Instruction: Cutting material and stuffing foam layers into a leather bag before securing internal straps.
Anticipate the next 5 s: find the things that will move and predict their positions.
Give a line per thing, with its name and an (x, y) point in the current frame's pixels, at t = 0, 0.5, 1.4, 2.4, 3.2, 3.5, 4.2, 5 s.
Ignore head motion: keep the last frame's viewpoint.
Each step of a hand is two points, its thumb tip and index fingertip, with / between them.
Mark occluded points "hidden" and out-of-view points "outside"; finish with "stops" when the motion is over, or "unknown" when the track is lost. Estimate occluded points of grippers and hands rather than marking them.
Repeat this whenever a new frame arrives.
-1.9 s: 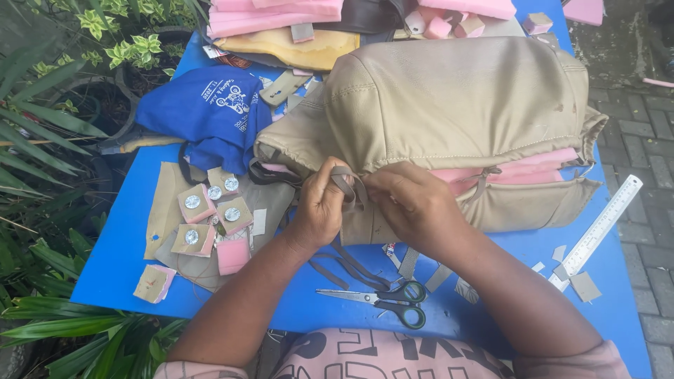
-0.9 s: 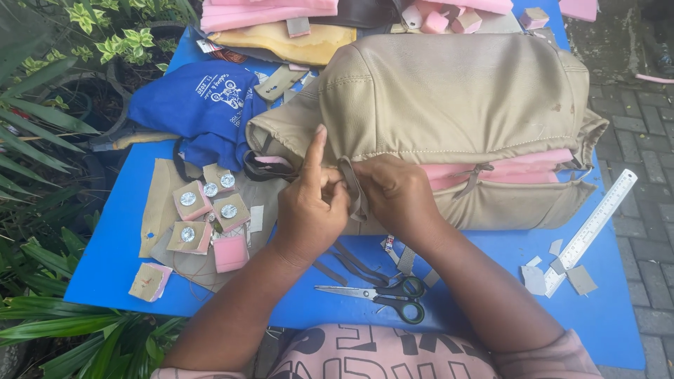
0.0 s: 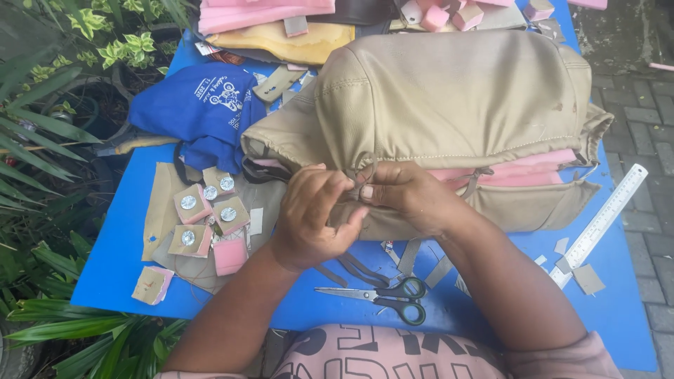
beige leather bag stuffed with pink foam: (437, 131) (441, 130) (453, 141) (453, 133) (443, 137) (445, 133) (459, 135) (454, 127)
left hand: (362, 203)/(344, 172) (328, 191)/(311, 134) (306, 144)/(315, 118) (516, 235)/(519, 244) (518, 243)/(517, 245) (522, 241)/(523, 244) (530, 237)/(526, 240) (526, 229)/(514, 235)
right hand: (362, 191)/(351, 197) (356, 191)/(356, 174) (381, 233)/(388, 216) (538, 248)/(522, 232) (540, 222)/(547, 216) (532, 227)/(534, 229) (512, 287)/(522, 302) (464, 283)/(452, 265)

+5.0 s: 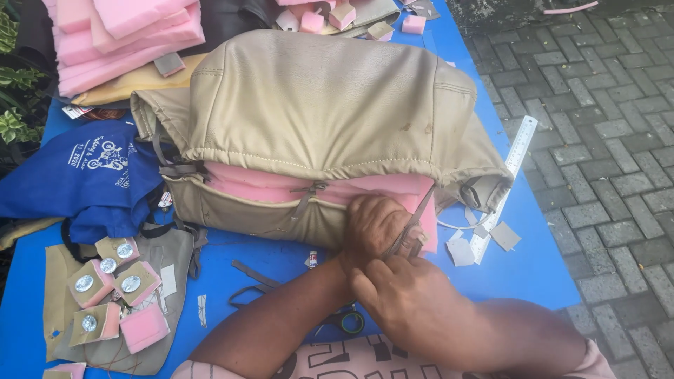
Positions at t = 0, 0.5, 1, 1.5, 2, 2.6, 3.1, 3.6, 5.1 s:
beige leather bag stuffed with pink foam: (318, 141) (322, 142) (318, 143) (320, 139) (322, 143) (313, 141) (307, 138) (306, 138) (302, 142)
left hand: (407, 223)/(404, 229) (411, 223)/(408, 230) (401, 210)/(408, 209) (419, 225)/(411, 220) (371, 224)/(372, 203) (314, 185)/(314, 188) (309, 186)/(305, 193) (300, 176)/(298, 188) (335, 204)/(323, 208)
right hand: (370, 289)/(356, 274) (422, 224)/(417, 216) (413, 218)/(415, 221) (419, 212)/(417, 205) (414, 230)/(402, 216) (363, 207)/(375, 160) (337, 157)/(332, 134) (331, 197)/(322, 193) (342, 264)/(330, 243)

